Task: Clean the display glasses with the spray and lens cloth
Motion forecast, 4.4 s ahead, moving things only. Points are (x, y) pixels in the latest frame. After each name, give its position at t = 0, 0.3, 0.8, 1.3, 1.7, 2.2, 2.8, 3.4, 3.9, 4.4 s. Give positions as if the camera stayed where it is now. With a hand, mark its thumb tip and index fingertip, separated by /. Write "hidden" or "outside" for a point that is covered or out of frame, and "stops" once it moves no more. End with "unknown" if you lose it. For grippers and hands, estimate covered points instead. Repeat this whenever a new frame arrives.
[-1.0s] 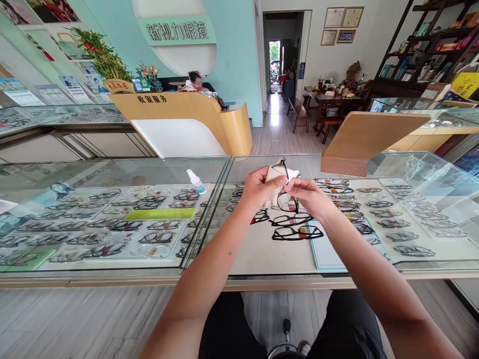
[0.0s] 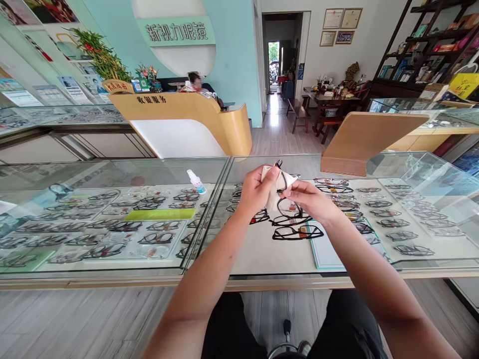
black round-framed glasses with yellow tag: (284, 192) (289, 188) (292, 188) (284, 190) (301, 130) (302, 142) (297, 117) (277, 91) (282, 91) (283, 93)
beige lens cloth: (275, 185) (279, 180) (280, 182) (275, 180) (244, 146) (245, 138) (229, 133) (209, 124) (221, 123) (222, 123)
left hand: (279, 168)/(275, 183) (289, 183)/(283, 176) (287, 179)/(284, 175) (269, 158)/(273, 173) (258, 107)/(257, 118) (290, 158)/(275, 96) (290, 147)/(249, 74) (265, 120)/(203, 57) (269, 125)/(222, 62) (273, 132)/(222, 59)
right hand: (285, 193)/(284, 195) (291, 188)/(290, 192) (293, 186)/(293, 190) (286, 190)/(287, 193) (303, 129)/(307, 142) (304, 139)/(308, 159) (310, 132)/(320, 101) (307, 126)/(347, 57) (307, 127)/(345, 63) (311, 125)/(343, 72)

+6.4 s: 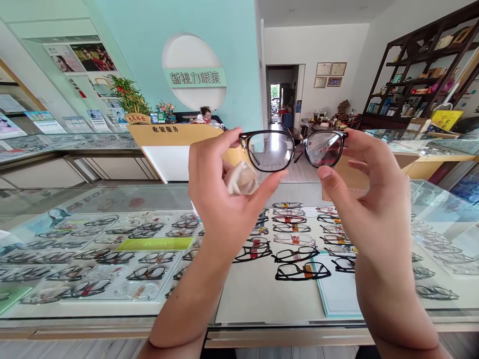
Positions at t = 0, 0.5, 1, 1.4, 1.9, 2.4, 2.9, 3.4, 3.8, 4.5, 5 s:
black round-framed glasses with yellow tag: (296, 149) (297, 148) (298, 148) (299, 148) (301, 149) (295, 150) (296, 151) (298, 153) (300, 153) (295, 159) (292, 161)
left hand: (289, 180)/(243, 130) (288, 181)/(242, 127) (281, 172)/(242, 126) (287, 179)/(241, 127) (287, 179)/(244, 121) (281, 170)/(245, 124) (291, 175)/(237, 122) (288, 178)/(239, 123) (293, 181)/(245, 126) (288, 189)/(232, 139) (289, 192)/(230, 148)

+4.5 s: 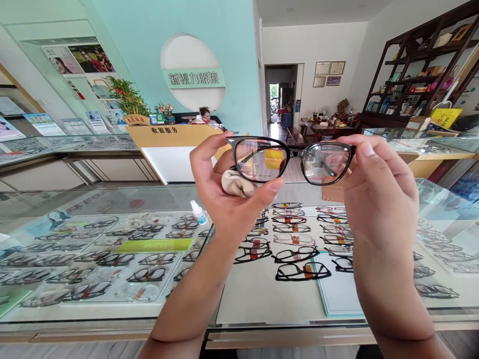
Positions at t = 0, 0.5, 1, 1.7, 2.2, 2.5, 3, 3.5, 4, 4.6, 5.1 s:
black round-framed glasses with yellow tag: (293, 161) (290, 163) (289, 153) (288, 161) (247, 203) (241, 266) (244, 275) (249, 276) stops
beige lens cloth: (238, 184) (234, 188) (252, 191) (263, 219) (205, 260) (197, 268) (201, 269) (202, 270) (201, 269) (200, 266) (259, 221)
dark rectangular glasses with red tag: (252, 253) (252, 253) (252, 253) (252, 253) (252, 253) (252, 253) (252, 253) (252, 253) (208, 322) (279, 241) (304, 210)
left hand: (286, 191)/(229, 142) (287, 194)/(227, 151) (270, 170)/(234, 141) (272, 159)/(289, 181) (215, 224)/(217, 227) (196, 234)/(194, 241) (212, 241)/(208, 243) (210, 240)/(207, 243) (209, 239)/(207, 242) (209, 235)/(206, 238) (279, 195)/(278, 198)
right hand: (366, 148)/(337, 144) (355, 146)/(330, 150) (353, 145)/(325, 140) (290, 185)/(285, 181) (262, 224)/(257, 224) (249, 270)/(249, 277) (250, 283)/(251, 281) (251, 261)/(255, 261) (251, 255)/(254, 255) (285, 212)/(281, 208) (308, 203)/(292, 199)

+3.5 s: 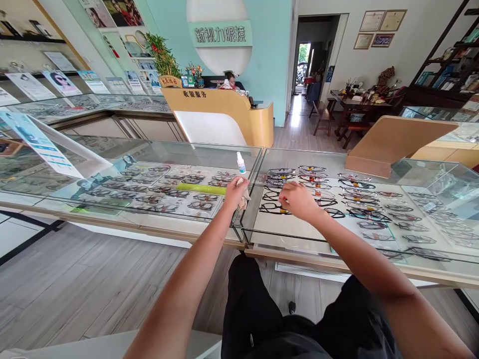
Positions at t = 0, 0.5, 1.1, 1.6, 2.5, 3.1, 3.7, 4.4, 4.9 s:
beige lens cloth: (242, 200) (242, 200) (244, 195) (294, 164) (297, 165) (284, 156) (293, 161) (294, 160) (255, 164)
dark rectangular glasses with red tag: (272, 197) (273, 196) (313, 159) (327, 149) (312, 158) (323, 162) (333, 151) (352, 141) (354, 142)
small white spray bottle: (241, 164) (241, 164) (241, 164) (241, 164) (241, 164) (241, 164) (241, 164) (241, 164) (237, 155)
left hand: (249, 181)/(246, 184) (247, 181)/(245, 184) (251, 176)/(247, 178) (314, 145)/(310, 150) (312, 159)/(307, 165) (291, 150)/(292, 152) (304, 156)/(304, 152) (309, 159)/(308, 149) (239, 147)/(230, 152)
right hand: (280, 198)/(282, 200) (278, 197)/(280, 198) (316, 160)/(312, 159) (336, 154)/(323, 150) (316, 158)/(313, 163) (327, 158)/(327, 164) (337, 149)/(337, 158) (355, 142)/(351, 145) (357, 143)/(353, 145)

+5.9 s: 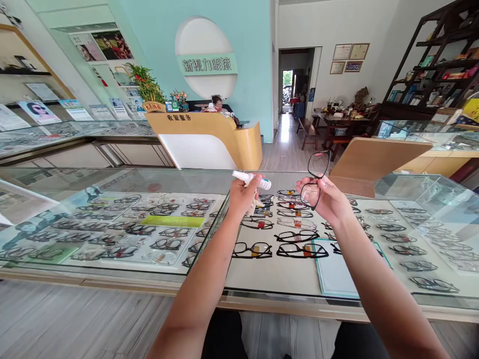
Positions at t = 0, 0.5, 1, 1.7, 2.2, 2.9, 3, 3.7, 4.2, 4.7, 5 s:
beige lens cloth: (254, 202) (254, 204) (258, 210) (263, 206) (246, 202) (230, 199) (229, 202) (229, 192) (228, 190) (272, 205) (277, 207)
dark rectangular glasses with red tag: (314, 179) (305, 184) (298, 188) (279, 201) (289, 190) (294, 187) (294, 186) (293, 187) (296, 186) (298, 184) (292, 187)
small white spray bottle: (251, 181) (246, 180) (249, 180) (259, 191) (266, 196) (223, 179) (222, 180) (235, 188) stops
left hand: (261, 174)/(263, 181) (251, 173)/(256, 182) (261, 175)/(257, 186) (273, 186)/(260, 200) (280, 195)/(266, 206) (230, 174)/(227, 177) (230, 175)/(228, 180) (241, 181)/(232, 187) (223, 174)/(220, 174) (277, 187)/(272, 188) (279, 188)/(275, 189)
right hand: (319, 181)/(316, 178) (308, 184)/(306, 185) (301, 188)/(302, 191) (281, 203)/(284, 203) (293, 189)/(295, 194) (298, 185)/(300, 189) (298, 185)/(301, 189) (297, 187)/(300, 190) (300, 185)/(303, 188) (302, 185)/(305, 189) (296, 189)/(298, 191)

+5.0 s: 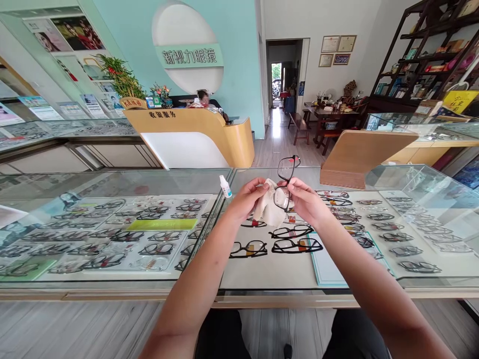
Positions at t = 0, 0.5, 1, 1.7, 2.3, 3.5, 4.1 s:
beige lens cloth: (270, 204) (273, 208) (276, 206) (278, 207) (281, 205) (277, 204) (274, 202)
left hand: (271, 185)/(268, 187) (280, 195)/(277, 191) (273, 187)/(279, 194) (279, 193)/(276, 197) (288, 203)/(289, 195) (291, 204)/(288, 193) (279, 190)/(280, 189)
right hand: (288, 186)/(291, 188) (286, 187)/(287, 188) (289, 185)/(290, 186) (287, 187)/(287, 187) (290, 184)/(291, 186) (289, 184)/(290, 186) (283, 188)/(282, 193)

